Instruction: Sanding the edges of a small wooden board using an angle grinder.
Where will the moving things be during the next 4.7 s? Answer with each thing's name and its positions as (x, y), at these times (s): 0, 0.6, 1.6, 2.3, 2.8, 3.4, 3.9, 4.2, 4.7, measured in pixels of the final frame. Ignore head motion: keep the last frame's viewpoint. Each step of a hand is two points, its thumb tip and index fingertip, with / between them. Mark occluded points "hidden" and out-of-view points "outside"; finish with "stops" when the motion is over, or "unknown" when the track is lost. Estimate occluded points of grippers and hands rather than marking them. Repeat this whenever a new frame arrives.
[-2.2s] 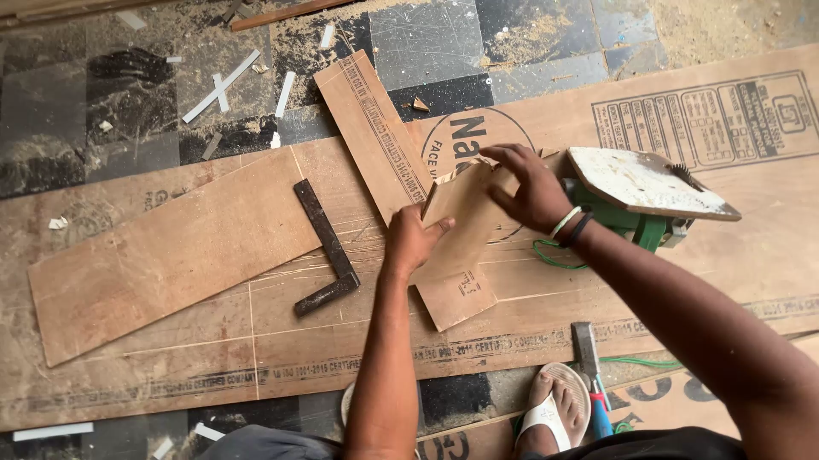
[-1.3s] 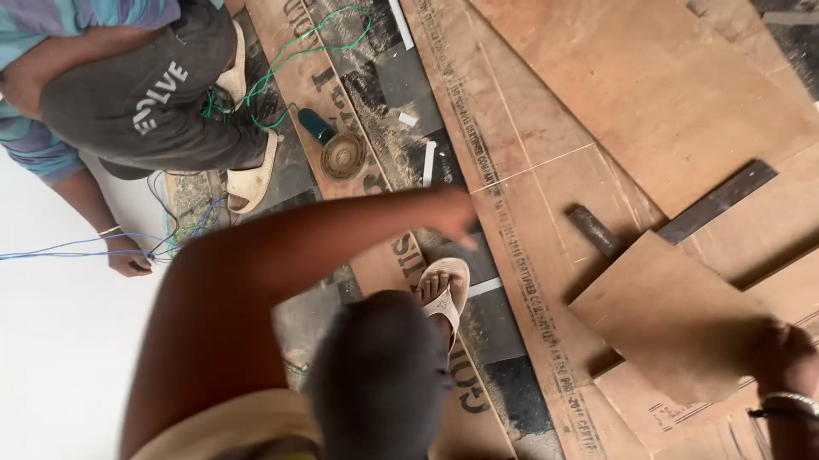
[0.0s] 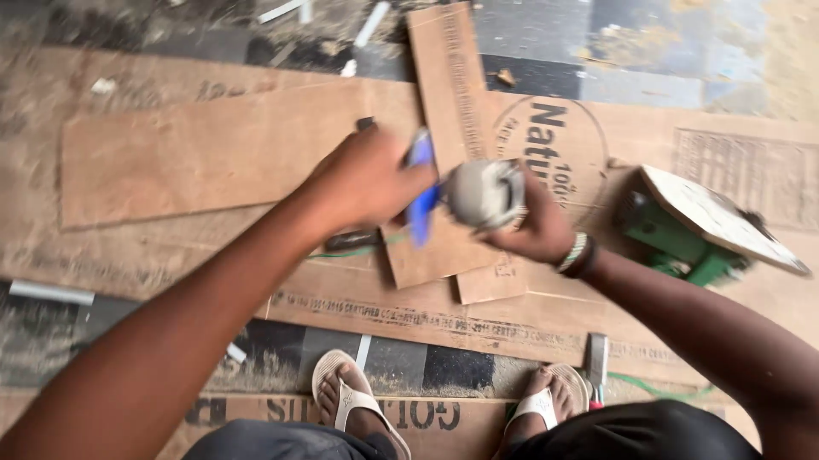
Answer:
small plywood board with scalloped edge: (438, 243) (438, 243) (466, 217) (487, 184) stops
angle grinder with blue sanding disc: (479, 195) (599, 230) (624, 286) (666, 171) (668, 200) (658, 200) (655, 205) (638, 202) (659, 204)
left hand: (433, 171)/(421, 198) (572, 312)/(548, 273) (466, 214)/(447, 192) (465, 194)/(457, 179) (469, 194)/(466, 183) (470, 196)/(462, 189) (466, 193)/(448, 176) (468, 195)/(449, 180) (465, 196)/(457, 189)
right hand: (479, 247)/(498, 169) (616, 246)/(575, 231) (641, 282)/(598, 282) (636, 176)/(655, 164) (637, 204)/(657, 189) (622, 202)/(640, 187) (621, 208)/(640, 187) (601, 210)/(625, 184) (627, 204)/(645, 199)

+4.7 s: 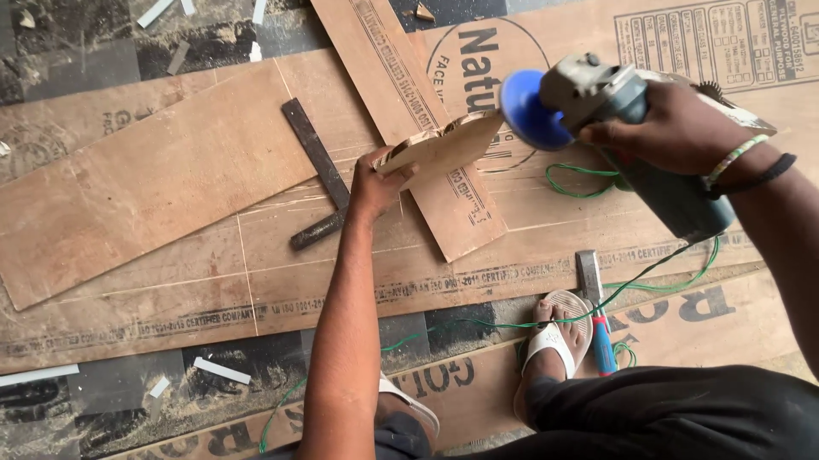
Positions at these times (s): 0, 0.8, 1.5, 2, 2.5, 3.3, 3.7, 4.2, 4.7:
small plywood board with scalloped edge: (443, 149) (440, 155) (444, 156) (442, 153) (421, 150) (403, 172) (435, 106) (446, 92) (457, 98)
angle grinder with blue sanding disc: (624, 134) (614, 141) (619, 143) (615, 140) (636, 134) (595, 202) (624, 176) (639, 54) (608, 73)
left hand: (417, 168)/(408, 161) (419, 170)/(406, 160) (421, 170)/(403, 156) (421, 169)/(405, 156) (410, 151)/(395, 133) (418, 165)/(401, 150) (420, 107)/(408, 89) (430, 112)/(431, 93) (437, 114)/(443, 93)
right hand: (589, 142)/(609, 127) (575, 151)/(599, 124) (581, 151)/(605, 125) (580, 148)/(605, 125) (599, 142)/(620, 116) (588, 186)/(577, 192) (627, 162)/(616, 165) (611, 82)/(642, 27) (575, 110)/(626, 49)

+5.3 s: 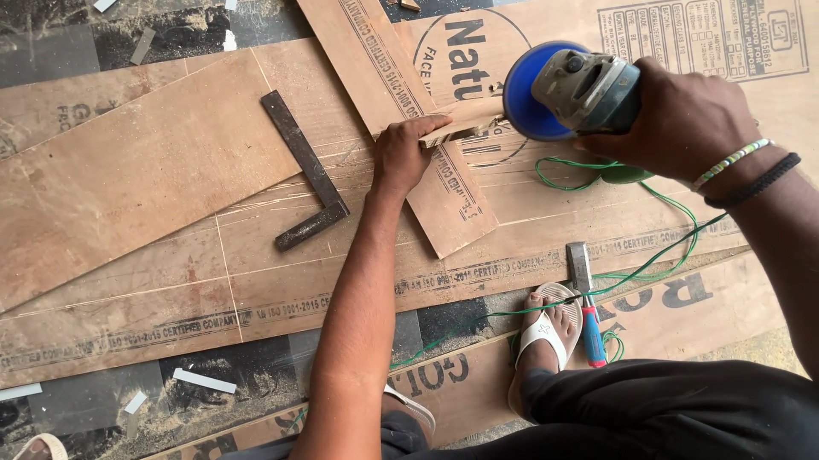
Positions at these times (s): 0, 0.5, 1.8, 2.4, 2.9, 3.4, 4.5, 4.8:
small plywood board with scalloped edge: (463, 120) (462, 116) (456, 116) (467, 112) (467, 110) (462, 107) (430, 115) (433, 109)
angle grinder with blue sanding disc: (614, 109) (614, 112) (612, 112) (634, 110) (641, 112) (637, 108) (580, 102) (594, 90)
left hand: (432, 136)/(447, 114) (438, 130)/(446, 112) (438, 129)/(445, 109) (438, 129)/(443, 109) (438, 128)/(439, 109) (438, 126)/(434, 108) (416, 132)/(408, 113) (412, 135)/(407, 115)
right hand: (583, 150)/(632, 87) (583, 152)/(634, 91) (578, 152)/(629, 92) (595, 140)/(645, 89) (600, 138)/(649, 89) (603, 129)/(645, 85) (554, 130)/(593, 71) (566, 114)/(602, 67)

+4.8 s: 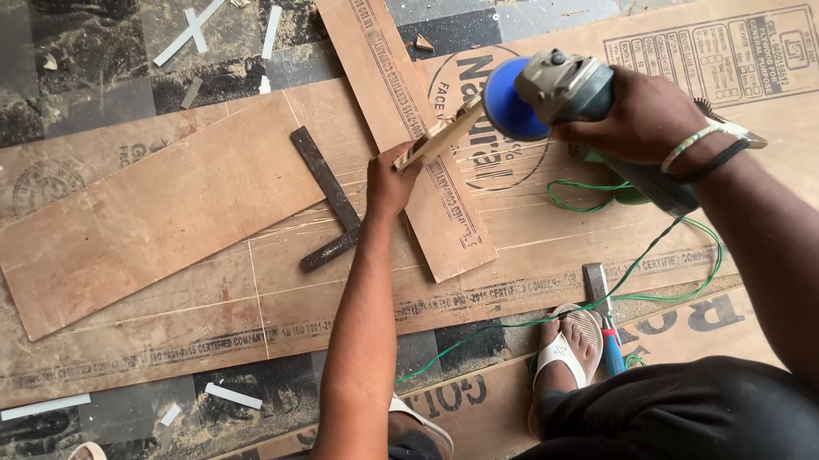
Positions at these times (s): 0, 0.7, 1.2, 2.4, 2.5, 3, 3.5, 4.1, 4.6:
small plywood board with scalloped edge: (444, 133) (442, 121) (442, 123) (439, 128) (436, 130) (443, 128) (453, 127) (447, 137) (430, 145)
angle grinder with blue sanding disc: (591, 112) (592, 98) (587, 91) (549, 86) (532, 96) (531, 86) (613, 93) (578, 107) (649, 111)
left hand: (425, 157)/(420, 139) (416, 140)/(403, 130) (415, 142)/(403, 130) (419, 142)/(405, 131) (419, 141)/(405, 131) (429, 139)/(416, 130) (422, 147)/(410, 131) (420, 151)/(406, 137) (411, 153)/(391, 137)
right hand: (564, 135)/(599, 91) (560, 122)/(588, 78) (553, 116)/(584, 76) (517, 123)/(565, 68) (512, 131)/(559, 77) (515, 124)/(562, 67) (577, 109)/(618, 76) (544, 131)/(579, 100) (612, 116)/(639, 91)

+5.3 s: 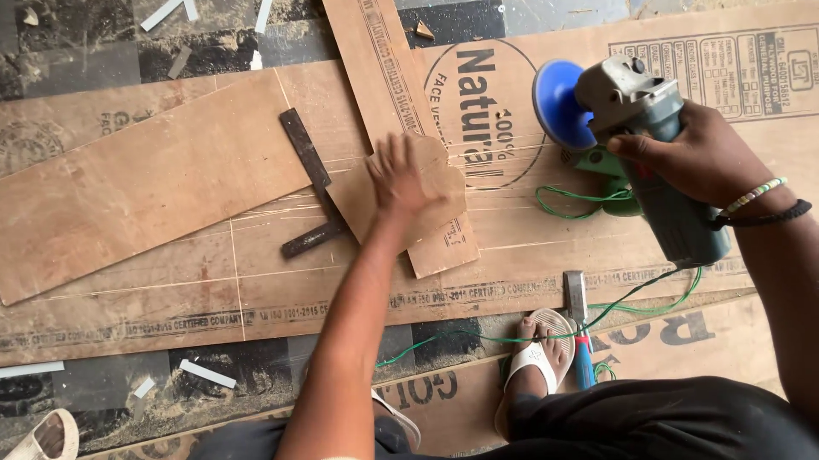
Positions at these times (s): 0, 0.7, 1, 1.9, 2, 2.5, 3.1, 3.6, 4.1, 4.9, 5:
small plywood board with scalloped edge: (397, 194) (386, 194) (435, 154) (447, 158) (448, 156) stops
angle grinder with blue sanding disc: (646, 147) (644, 136) (654, 106) (552, 123) (552, 121) (540, 118) (539, 118) (538, 118) (546, 121) (567, 141) (584, 144)
left hand: (450, 200)/(408, 135) (431, 185)/(417, 167) (391, 135)/(382, 143) (431, 165)/(416, 154) (433, 165)/(417, 154) (439, 165)/(423, 152) (441, 166)/(427, 153) (443, 166)/(429, 155) (442, 166)/(429, 158) (440, 168)/(425, 163) (438, 166)/(423, 163)
right hand: (616, 147)/(638, 138) (613, 125)/(630, 115) (621, 109)/(642, 87) (531, 160)/(578, 103) (528, 159)/(578, 102) (526, 157)/(578, 101) (531, 158)/(583, 103) (531, 160)/(577, 103) (537, 159)/(585, 113) (543, 171)/(593, 126) (552, 174)/(603, 128)

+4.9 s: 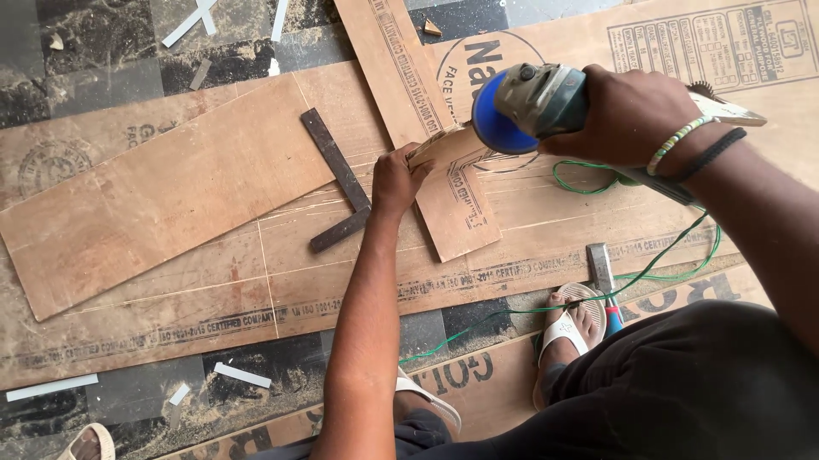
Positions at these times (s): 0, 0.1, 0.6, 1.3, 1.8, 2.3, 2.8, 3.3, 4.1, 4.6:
small plywood board with scalloped edge: (453, 148) (452, 145) (462, 130) (462, 141) (469, 138) (467, 140) (466, 140) stops
angle grinder with blue sanding disc: (568, 115) (586, 118) (618, 119) (586, 127) (615, 127) (612, 140) (607, 142) (607, 138) (621, 144) (636, 138)
left hand: (439, 159)/(423, 155) (437, 157)/(421, 156) (440, 153)/(426, 134) (443, 145)/(432, 135) (440, 147)/(435, 130) (440, 148)/(433, 128) (438, 149)/(431, 129) (436, 150)/(428, 131) (435, 153)/(424, 130) (434, 152)/(419, 128)
right hand: (547, 148)/(593, 98) (556, 150)/(603, 100) (586, 137)/(630, 97) (559, 152)/(600, 106) (583, 146)/(618, 114) (580, 150)/(606, 128) (576, 152)/(602, 132) (574, 152)/(602, 127) (587, 144)/(611, 139) (601, 147)/(624, 130)

